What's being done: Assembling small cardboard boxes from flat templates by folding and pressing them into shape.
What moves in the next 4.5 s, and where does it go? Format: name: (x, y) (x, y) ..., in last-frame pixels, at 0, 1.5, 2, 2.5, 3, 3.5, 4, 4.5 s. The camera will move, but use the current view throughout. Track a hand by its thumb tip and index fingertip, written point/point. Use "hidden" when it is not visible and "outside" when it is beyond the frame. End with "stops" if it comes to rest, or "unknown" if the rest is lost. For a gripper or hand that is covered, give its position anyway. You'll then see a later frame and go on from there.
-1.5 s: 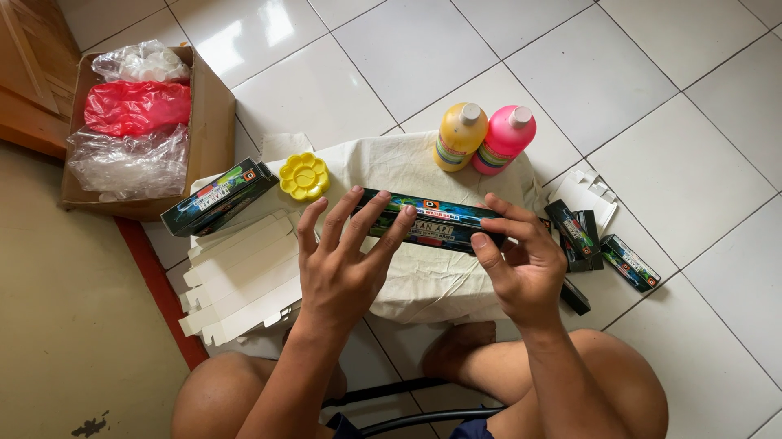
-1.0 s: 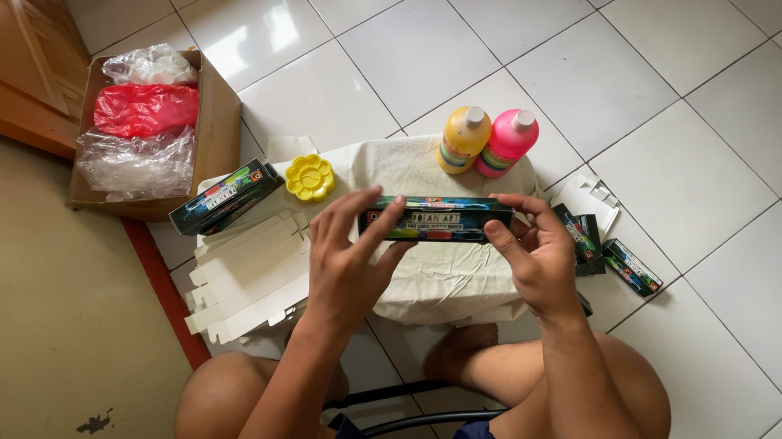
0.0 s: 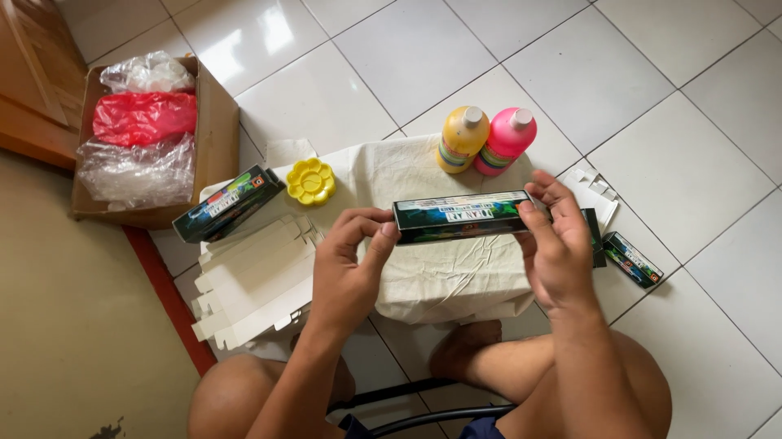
assembled dark printed cardboard box: (463, 216) (578, 267) stops
flat box template, printed with white reverse: (258, 276) (263, 288) (257, 290) (318, 299) (421, 239) (488, 242) (485, 245) (455, 225)
left hand: (390, 226)/(397, 236) (191, 237)/(209, 247) (177, 244)/(203, 251) (375, 258)/(326, 169) (404, 198)/(395, 181) (427, 199)/(420, 171) (415, 205)/(435, 193) (393, 211)/(393, 177)
right hand: (529, 203)/(537, 182) (315, 269)/(319, 245) (319, 247)/(321, 251) (464, 204)/(469, 197) (568, 221)/(532, 171) (509, 220)/(521, 200) (509, 217)/(519, 204) (472, 232)/(486, 208)

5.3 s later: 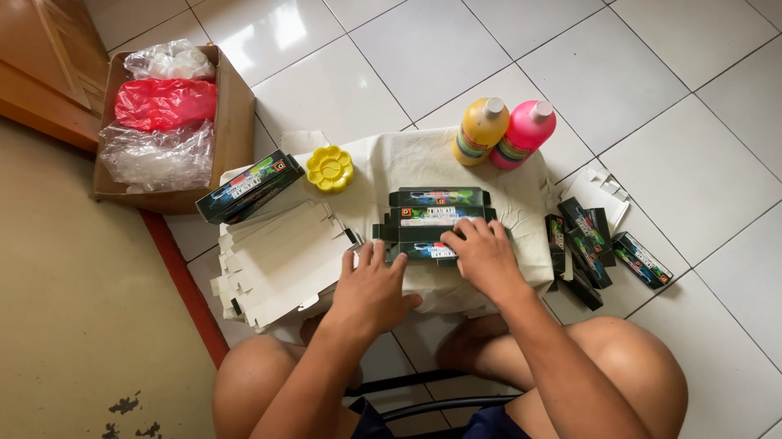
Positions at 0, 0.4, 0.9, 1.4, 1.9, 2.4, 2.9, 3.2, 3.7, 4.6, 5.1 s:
left hand: (421, 301)/(404, 259) (437, 317)/(423, 272) (442, 302)/(436, 256) (452, 284)/(437, 236) (454, 276)/(440, 236) (454, 280)/(440, 245) (448, 268)/(441, 244) (448, 266)/(445, 244) (450, 265)/(446, 245) (451, 258)/(449, 252) (448, 259)/(454, 250)
right hand: (462, 254)/(450, 243) (459, 259)/(452, 253) (459, 244)/(448, 237) (461, 261)/(450, 237) (452, 270)/(450, 243) (454, 274)/(450, 246) (451, 261)/(445, 242) (454, 263)/(450, 243) stops

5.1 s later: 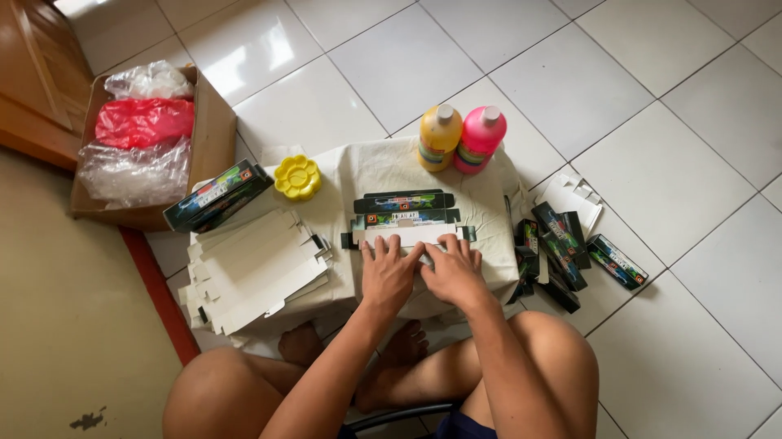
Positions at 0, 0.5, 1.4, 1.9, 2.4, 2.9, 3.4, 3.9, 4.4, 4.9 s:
left hand: (413, 260)/(418, 251) (418, 266)/(417, 251) (394, 247)/(394, 223) (396, 238)/(401, 222) (400, 242)/(399, 243) (407, 248)/(403, 253) (405, 248)/(400, 250) (406, 248)/(401, 252) (408, 244)/(403, 248) (404, 240)/(405, 240)
right hand: (421, 265)/(424, 251) (423, 262)/(426, 247) (412, 239)/(406, 222) (413, 233)/(414, 222) (414, 238)/(411, 234) (414, 248)/(418, 251) (411, 247)/(414, 245) (411, 248)/(420, 247) (415, 246)/(418, 243) (416, 240)/(414, 233)

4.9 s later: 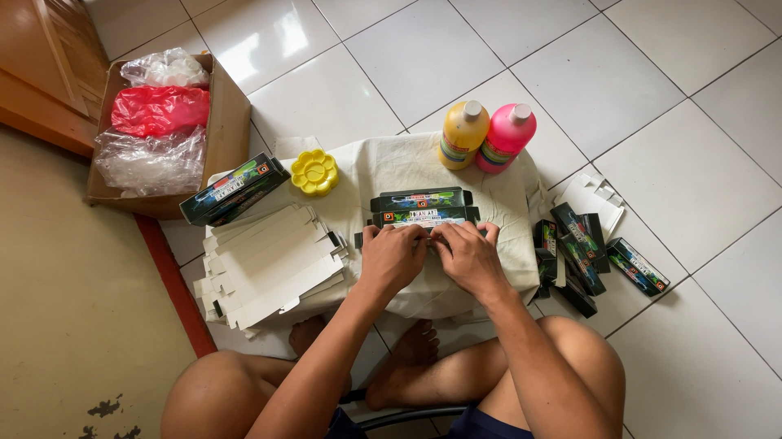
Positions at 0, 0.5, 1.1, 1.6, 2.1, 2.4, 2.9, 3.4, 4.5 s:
flat box template, printed with white reverse: (424, 215) (428, 217) (427, 216) (426, 217) (426, 218) (427, 219) (429, 221) (429, 232) (426, 223)
left hand: (422, 243)/(423, 243) (421, 245)/(423, 243) (422, 243)/(419, 245) (422, 243)/(419, 250) (425, 248)/(425, 238) (429, 243)/(427, 246) (411, 254)/(416, 248) (401, 254)/(398, 240) (421, 258)/(434, 231)
right hand: (434, 242)/(433, 235) (437, 242)/(432, 240) (437, 245)/(432, 238) (434, 247)/(433, 242) (451, 249)/(446, 236) (449, 248)/(451, 244) (465, 254)/(455, 248) (464, 250)/(461, 243) (461, 221)/(466, 204)

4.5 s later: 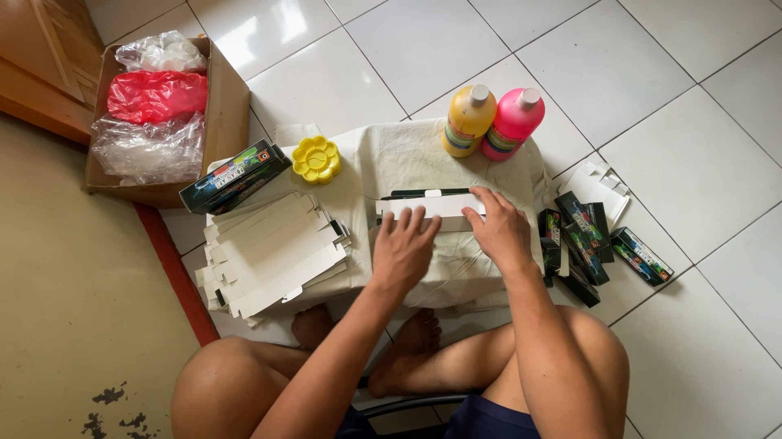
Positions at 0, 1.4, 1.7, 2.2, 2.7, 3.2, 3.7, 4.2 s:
left hand: (425, 246)/(439, 219) (428, 256)/(429, 232) (433, 252)/(430, 228) (424, 230)/(429, 225) (429, 231)/(426, 220) (427, 230)/(426, 220) (421, 232)/(429, 219) (420, 228)/(427, 218)
right hand: (466, 209)/(471, 192) (436, 238)/(434, 228) (435, 228)/(437, 222) (439, 229)/(437, 216) (441, 227)/(437, 215) (447, 228)/(437, 215) stops

